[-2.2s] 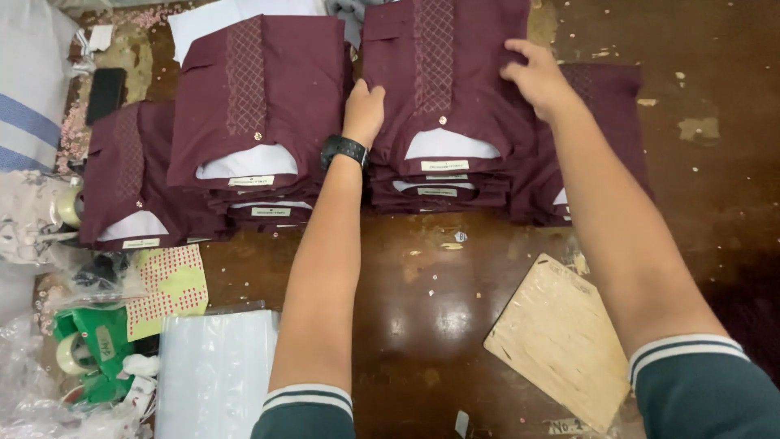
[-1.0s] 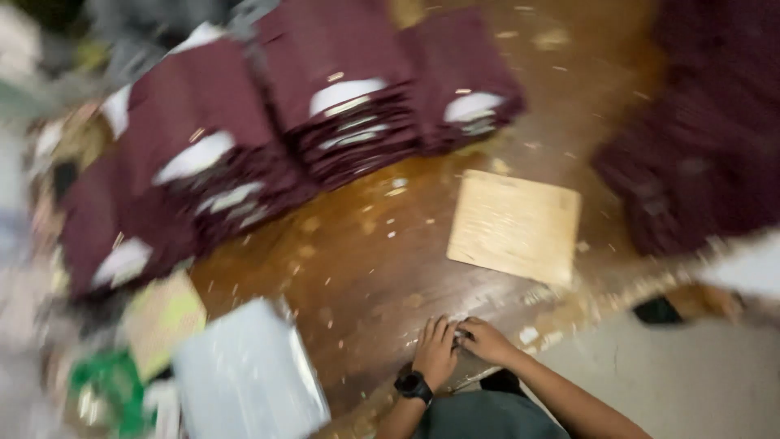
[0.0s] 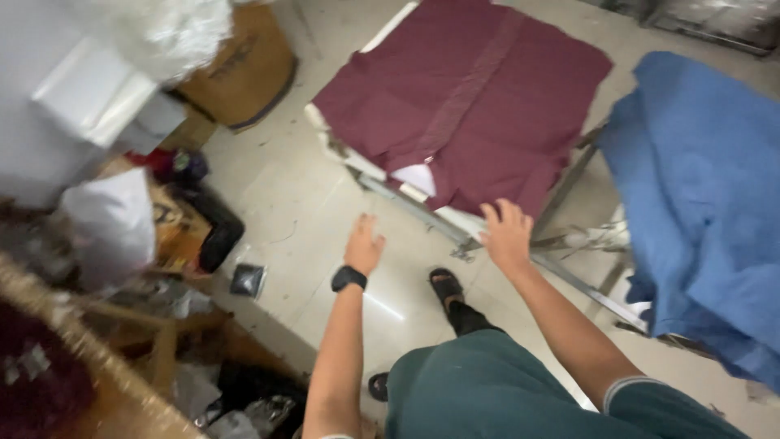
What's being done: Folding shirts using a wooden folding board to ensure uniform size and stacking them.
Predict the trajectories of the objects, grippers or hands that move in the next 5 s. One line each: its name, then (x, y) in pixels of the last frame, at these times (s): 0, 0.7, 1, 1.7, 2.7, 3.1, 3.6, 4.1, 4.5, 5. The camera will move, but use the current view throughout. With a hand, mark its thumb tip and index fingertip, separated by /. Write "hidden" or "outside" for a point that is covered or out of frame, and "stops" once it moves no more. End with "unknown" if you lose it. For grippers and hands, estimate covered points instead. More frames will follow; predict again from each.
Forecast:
wooden folding board: outside outside outside outside outside outside outside outside (102, 422) outside
maroon shirt: (463, 104) (442, 115) (359, 198) outside outside outside outside outside outside outside
left hand: (381, 237)/(374, 217) (326, 162)/(323, 147) (255, 391)/(218, 367) outside outside outside outside outside outside outside
right hand: (484, 234)/(485, 204) (504, 221)/(496, 212) (439, 256)/(417, 252) outside outside outside outside outside (93, 433)/(98, 422) outside

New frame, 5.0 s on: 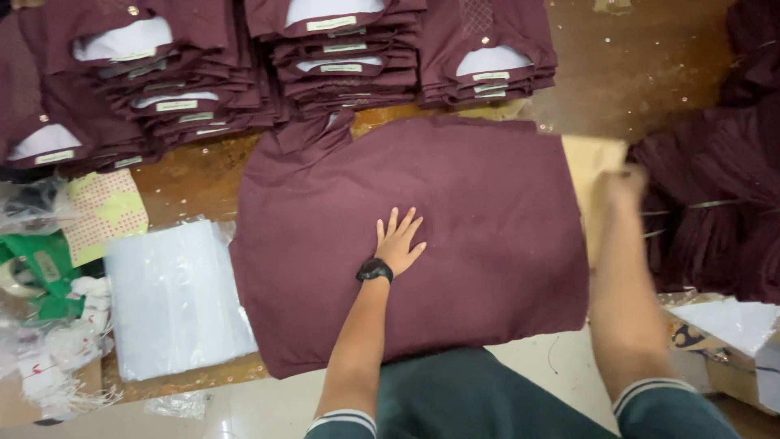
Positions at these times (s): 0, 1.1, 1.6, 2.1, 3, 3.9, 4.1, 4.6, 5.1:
wooden folding board: (592, 183) (296, 267) (245, 263) stops
maroon shirt: (412, 238) (418, 229) (418, 229) (416, 244) (414, 201) (418, 202) (410, 202) (409, 238) (418, 239)
left hand: (423, 244)/(420, 219) (222, 333)/(214, 320) (238, 394)/(235, 387) (287, 427)/(287, 414) (332, 265)/(329, 242) (268, 142)/(240, 148) (252, 146)/(257, 155) (281, 249)/(270, 246) (278, 271)/(275, 276)
right hand: (607, 170)/(609, 170) (319, 260)/(325, 244) (522, 337)/(539, 339) (525, 344)/(514, 335) (491, 233)/(505, 218) (482, 113)/(482, 100) (490, 112)/(489, 102) (543, 223)/(555, 216) (361, 232)/(361, 216)

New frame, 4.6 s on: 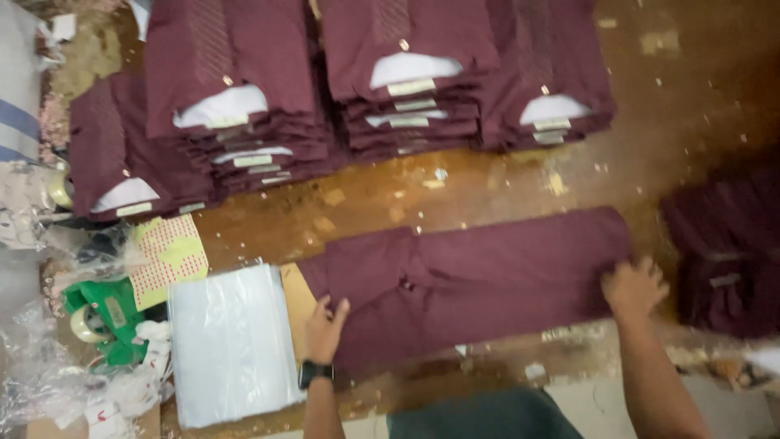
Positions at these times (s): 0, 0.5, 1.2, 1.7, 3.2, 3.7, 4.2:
maroon shirt: (463, 287) (472, 287) (464, 291) (447, 278) (409, 288) (370, 307) (370, 309)
left hand: (344, 303)/(329, 298) (340, 325)/(336, 329) (437, 315)/(416, 297) (637, 324)/(625, 285) (543, 356)/(507, 333) (331, 372)/(336, 357) (323, 373)/(321, 382)
right hand: (609, 275)/(620, 268) (422, 285)/(421, 268) (622, 239)/(638, 221) (597, 224)/(596, 214) (539, 296)/(527, 291) (299, 334)/(295, 328) (317, 284)/(320, 265)

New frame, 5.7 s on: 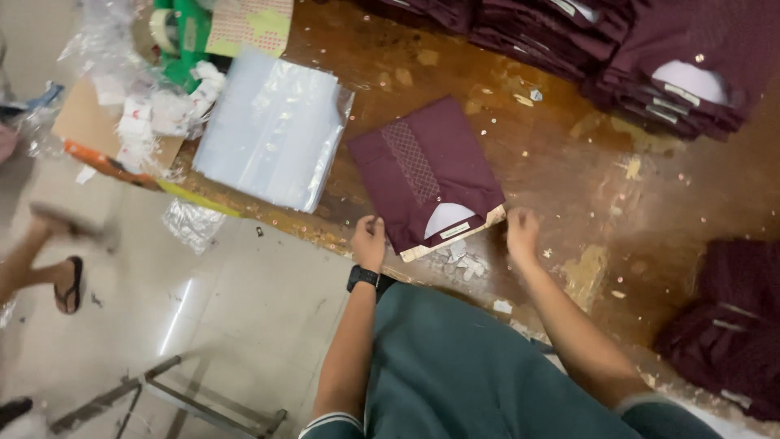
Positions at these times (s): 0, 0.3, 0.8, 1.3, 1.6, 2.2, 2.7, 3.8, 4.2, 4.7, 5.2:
wooden folding board: (453, 237) (454, 232) (509, 304) (555, 207) (560, 208) (560, 208) (560, 208) (560, 208) (563, 215) (575, 192) (578, 177)
maroon shirt: (427, 174) (425, 171) (435, 157) (433, 159) (412, 164) (500, 112) outside outside stops
short stack of folded maroon shirts: (682, 67) (682, 67) (682, 67) (682, 67) (682, 67) (682, 67) (682, 67) (682, 67) (682, 67) (690, 41) (706, 24)
left hand: (378, 219)/(372, 219) (372, 197)/(374, 198) (380, 156)/(379, 166) (381, 170)/(373, 169) (366, 169)/(362, 171) (454, 74)/(472, 45) outside (500, 175)/(509, 156) (549, 184)/(556, 165) (580, 157)/(588, 138) (589, 142)/(596, 126)
right hand: (508, 214)/(510, 215) (460, 231)/(458, 233) (558, 349)/(552, 350) (523, 205)/(540, 199) (452, 173)/(469, 172) (549, 118)/(554, 98) outside (504, 192)/(513, 181) (575, 173)/(579, 173) (636, 111)/(632, 115) (657, 85)/(655, 75)

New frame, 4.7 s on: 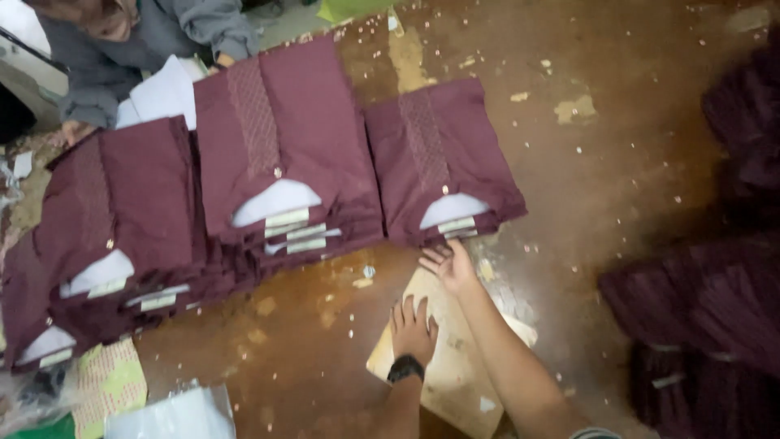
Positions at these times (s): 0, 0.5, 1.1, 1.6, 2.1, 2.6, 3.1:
wooden folding board: (451, 354) (445, 331) stops
short stack of folded maroon shirts: (441, 161) (441, 140) (435, 92) (428, 85) stops
left hand: (432, 319)/(425, 299) (428, 304)/(422, 286) (424, 304)/(419, 285) (423, 327)/(419, 295) (382, 318)/(373, 297) (330, 295)/(321, 280) (313, 164)/(298, 146)
right hand: (447, 240)/(447, 244) (446, 206)/(440, 198) (442, 151)/(434, 144) (386, 252)/(382, 251) (340, 241)/(339, 243) (338, 231)/(338, 236) (347, 242)/(351, 244)

